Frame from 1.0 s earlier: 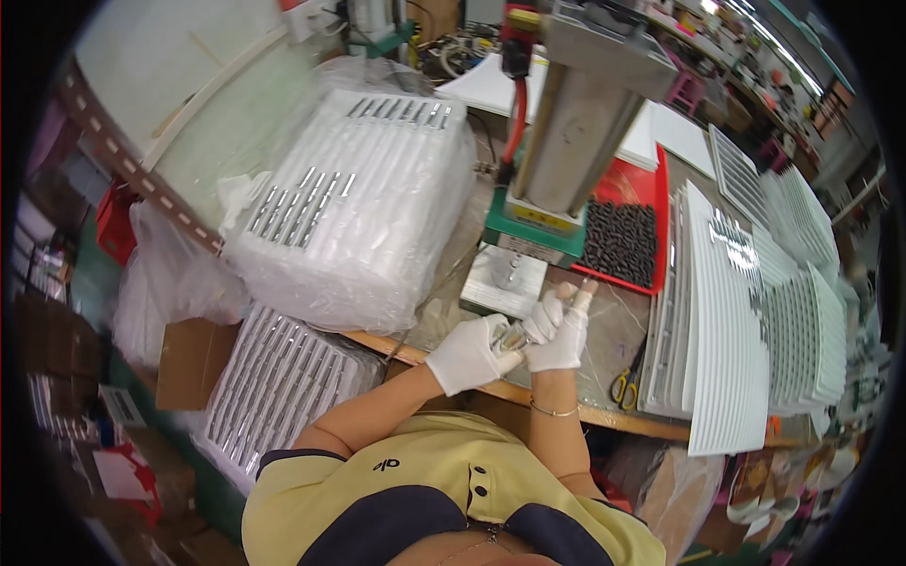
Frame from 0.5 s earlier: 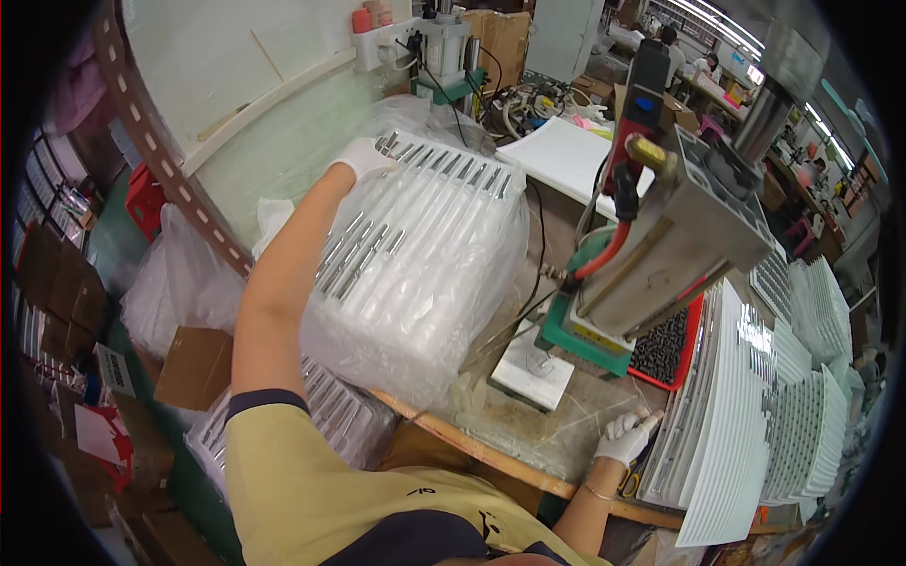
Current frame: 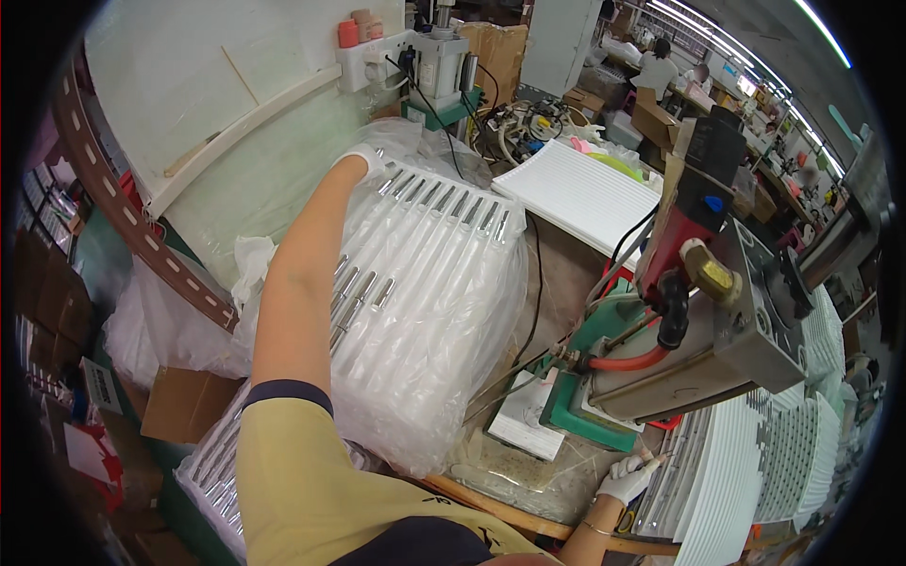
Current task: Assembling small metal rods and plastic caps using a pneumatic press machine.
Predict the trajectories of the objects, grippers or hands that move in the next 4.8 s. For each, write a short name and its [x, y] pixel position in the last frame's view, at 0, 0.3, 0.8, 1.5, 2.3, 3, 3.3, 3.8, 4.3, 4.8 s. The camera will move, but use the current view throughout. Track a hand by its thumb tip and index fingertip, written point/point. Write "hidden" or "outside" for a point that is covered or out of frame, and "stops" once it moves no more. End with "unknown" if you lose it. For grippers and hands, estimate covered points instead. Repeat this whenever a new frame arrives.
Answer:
chrome metal tube: [386, 164] [379, 162] [371, 179] [366, 200] [366, 190] [395, 183] [378, 185] hidden hidden hidden
chrome metal tube: hidden hidden hidden hidden hidden hidden hidden [324, 349] [494, 509] [597, 473]
thin metal tool: [651, 454] [652, 454] [654, 455] [649, 455] hidden hidden [649, 443] [631, 417] [616, 398] [613, 469]
left hand: [384, 177]/[372, 167] [376, 176]/[365, 164] [367, 175]/[351, 172] [364, 204]/[349, 194] [354, 178]/[344, 170] [396, 194]/[385, 174] [383, 177]/[372, 159] [332, 349]/[313, 336] [458, 502]/[466, 490] [576, 462]/[576, 450]
right hand: [665, 458]/[647, 451] [664, 460]/[649, 449] [664, 454]/[646, 448] [662, 452]/[646, 450] [660, 450]/[644, 446] [657, 448]/[640, 449] [658, 443]/[636, 435] [624, 432]/[628, 426] [617, 405]/[621, 404] [617, 477]/[621, 471]

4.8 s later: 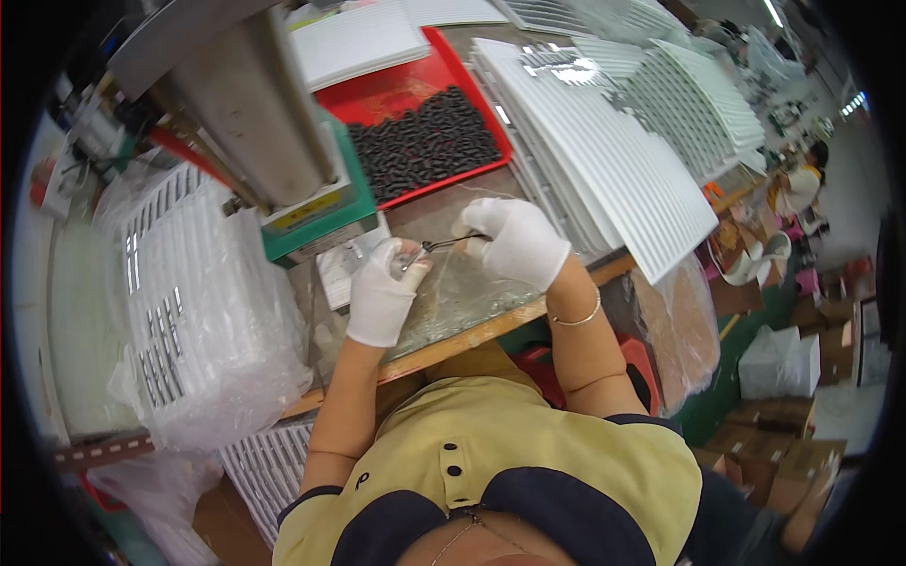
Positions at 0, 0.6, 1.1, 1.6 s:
chrome metal tube: [411, 259] [410, 291] [396, 281] [400, 274]
thin metal tool: [453, 241] [640, 116] [573, 151] [427, 241]
left hand: [425, 264]/[417, 256] [419, 304]/[418, 289] [406, 287]/[404, 278] [415, 282]/[409, 266]
right hand: [466, 244]/[464, 235] [646, 116]/[653, 121] [638, 123]/[639, 121] [439, 256]/[447, 237]

